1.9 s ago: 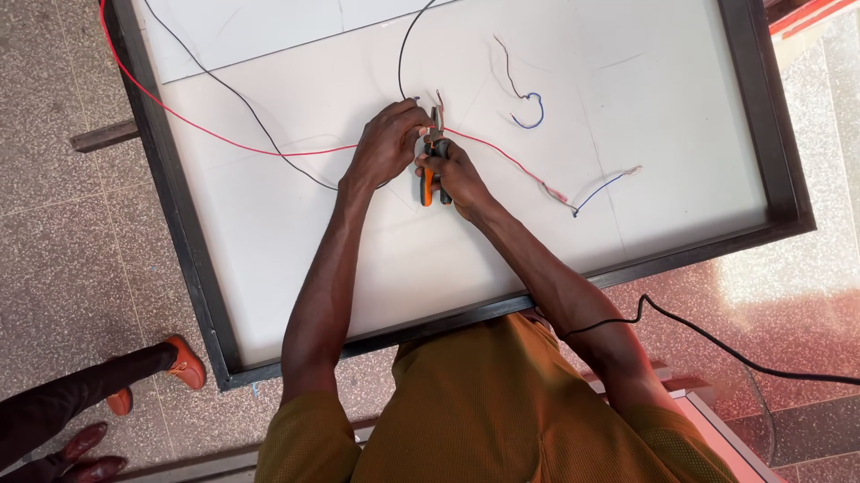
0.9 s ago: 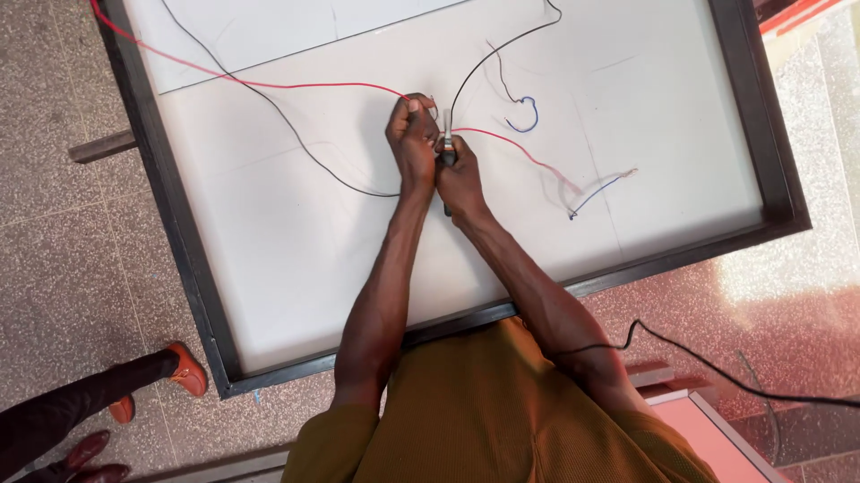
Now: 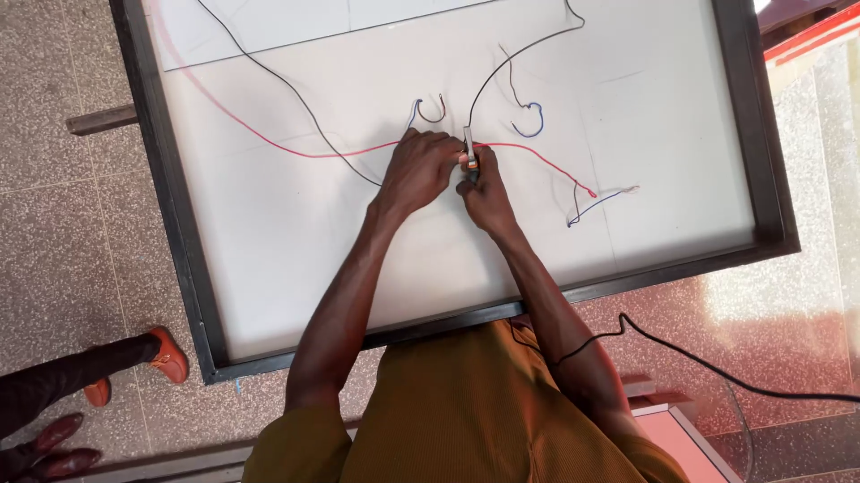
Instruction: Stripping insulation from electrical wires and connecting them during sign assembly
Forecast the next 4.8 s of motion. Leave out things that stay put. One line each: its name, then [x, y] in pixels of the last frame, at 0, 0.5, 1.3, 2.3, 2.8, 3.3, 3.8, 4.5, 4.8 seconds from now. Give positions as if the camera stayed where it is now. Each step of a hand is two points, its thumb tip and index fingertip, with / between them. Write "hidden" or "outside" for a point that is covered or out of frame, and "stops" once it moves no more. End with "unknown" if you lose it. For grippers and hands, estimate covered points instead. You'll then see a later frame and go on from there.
orange and black pliers: [470, 161] [466, 229] stops
long red wire: [370, 149] [358, 159] [341, 134] [347, 136] [346, 134] [339, 133] [346, 142] [343, 139] [328, 140]
left hand: [464, 156]/[457, 164] [443, 177]/[436, 187] [424, 138]/[429, 144] [425, 130]/[430, 135] [424, 132]/[435, 134] [427, 143]/[427, 109] [427, 161]/[436, 138] [434, 145]/[437, 144] [429, 143]/[430, 147]
right hand: [467, 188]/[464, 160] [491, 118]/[496, 104] [426, 108]/[430, 103] [485, 96]/[486, 101] [426, 107]/[429, 111] [478, 122]/[478, 123] [452, 147]/[455, 148] [445, 156]/[446, 156] [440, 155]/[441, 155]

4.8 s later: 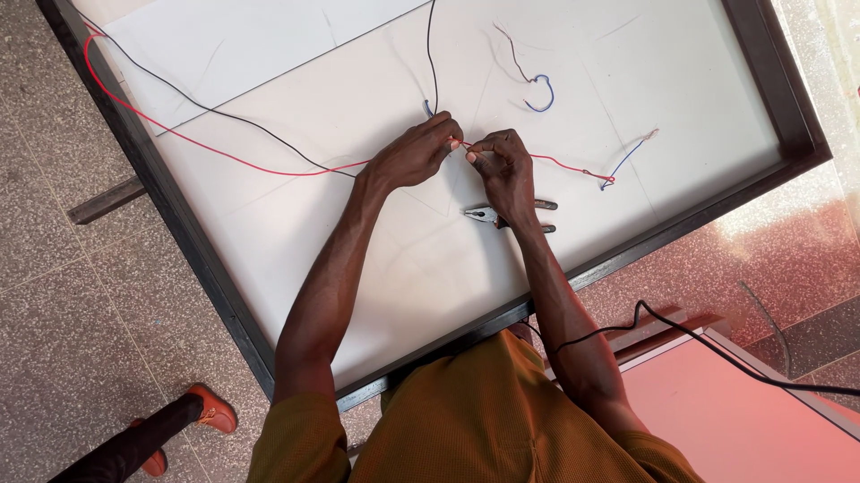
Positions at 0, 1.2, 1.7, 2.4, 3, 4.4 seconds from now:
short blue and black wire lead: [427, 105] [429, 109] [430, 105] [451, 153] [427, 104] [428, 103]
left hand: [454, 143]/[455, 147] [458, 142]/[455, 148] [453, 124]/[461, 127] stops
right hand: [467, 152]/[469, 153] [482, 150]/[475, 152] [490, 129]/[487, 138] [460, 121]/[460, 121] [485, 132]/[484, 124] [468, 130]/[479, 138]

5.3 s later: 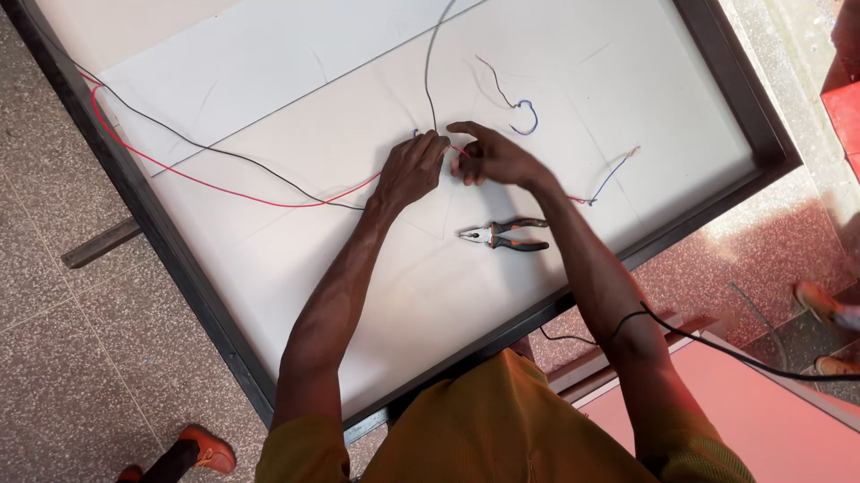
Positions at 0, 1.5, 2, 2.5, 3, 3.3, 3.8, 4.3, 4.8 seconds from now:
right hand: [458, 163]/[447, 134] [457, 152]/[456, 143] [465, 159]/[463, 149] [450, 143]/[448, 146] [462, 155]/[449, 149] [452, 141]/[451, 161] [457, 171]/[464, 167] [453, 154]/[452, 150] [451, 154]/[452, 167]

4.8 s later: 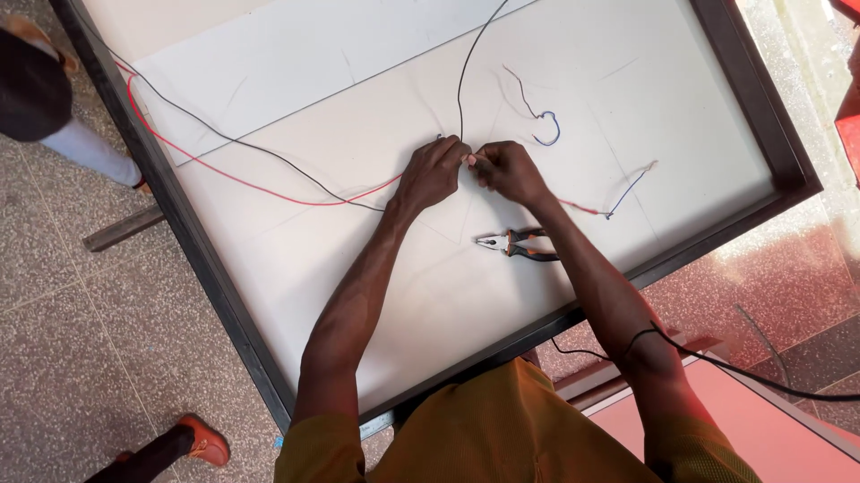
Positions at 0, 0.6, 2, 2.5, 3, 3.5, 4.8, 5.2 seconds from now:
long red wire: [374, 189] [373, 189] [367, 191] [369, 185] [371, 187] [369, 186] [372, 182] [334, 221]
short blue and black wire lead: [439, 136] hidden [452, 183] [453, 183] [455, 183] [457, 183] hidden [438, 140]
left hand: [459, 152]/[464, 161] [461, 150]/[465, 155] [459, 142]/[465, 150] [459, 155]/[465, 157] [466, 153]/[468, 158] [463, 149]/[467, 153] [467, 157]/[474, 155] [440, 190]/[444, 185]
right hand: [472, 160]/[473, 174] [483, 160]/[485, 166] [484, 141]/[475, 140] [476, 163]/[487, 161] [479, 155]/[475, 164] [474, 156]/[474, 156] [480, 159]/[480, 169] [482, 166]/[473, 162]

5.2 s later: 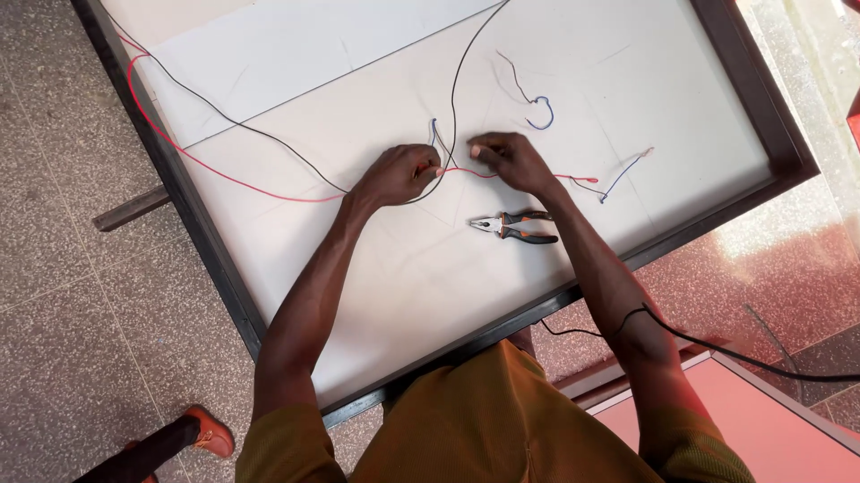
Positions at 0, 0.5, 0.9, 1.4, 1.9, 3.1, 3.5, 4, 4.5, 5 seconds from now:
long red wire: [329, 199] [335, 208] [384, 180] stops
long black wire: [336, 186] [342, 192] [350, 173] [409, 146] [413, 114] [437, 121] [401, 111] [384, 106] [440, 173] [412, 175]
left hand: [435, 172]/[438, 168] [416, 171]/[424, 172] [428, 172]/[430, 167] [419, 174]/[420, 173] [440, 145]/[446, 138] [400, 134]/[406, 135] [349, 115]/[349, 119] [501, 186]/[544, 127] [568, 178]/[553, 193] [567, 192]/[571, 193]
right hand: [476, 150]/[468, 147] [446, 133]/[444, 135] [460, 101]/[458, 105] [516, 74]/[515, 80] [486, 122]/[483, 124] [617, 106]/[606, 104] [662, 152]/[641, 145] [618, 151]/[591, 141] [612, 158]/[585, 162] [612, 157]/[593, 151]

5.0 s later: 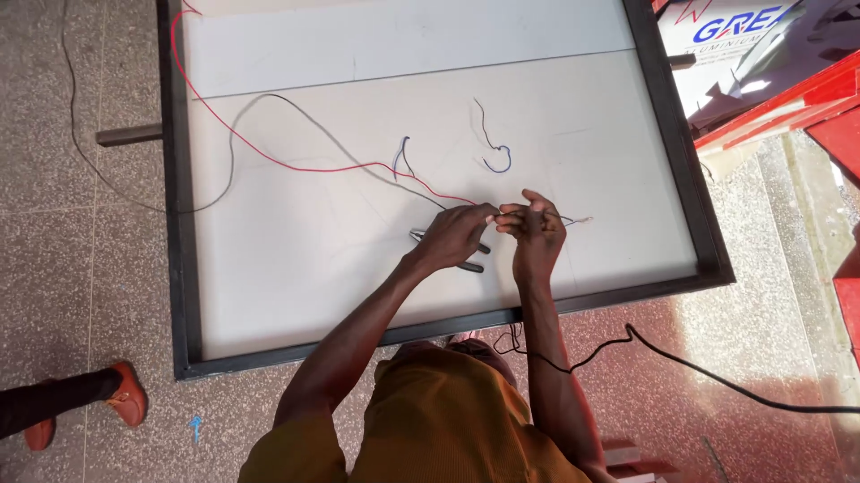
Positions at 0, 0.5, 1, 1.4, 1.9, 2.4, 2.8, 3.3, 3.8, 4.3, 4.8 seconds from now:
orange and black pliers: [461, 260] [461, 260] [461, 260] [453, 241] [471, 230] [468, 215] [450, 214] [472, 217] [410, 219] [420, 213] [429, 208]
long black wire: [289, 102] [258, 85] [264, 124] [280, 223] [274, 223] [276, 224] [269, 226] [268, 230] [250, 244] [258, 230] [260, 220]
left hand: [489, 220]/[495, 223] [438, 217]/[447, 221] [425, 195]/[434, 200] [443, 190]/[447, 201] [470, 192]/[475, 204] [487, 219]/[483, 240] [468, 222]/[486, 233] [451, 191]/[464, 182] [409, 174]/[421, 175] [401, 162]/[418, 167] [405, 164]/[421, 168]
right hand: [536, 201]/[524, 193] [508, 206]/[493, 210] [478, 238]/[478, 220] [453, 255]/[454, 247] [458, 251]/[450, 222] [457, 224]/[443, 205] [441, 220]/[426, 206] [462, 217]/[457, 211] [400, 221]/[394, 211] [403, 228]/[407, 225] [410, 224]/[414, 219]

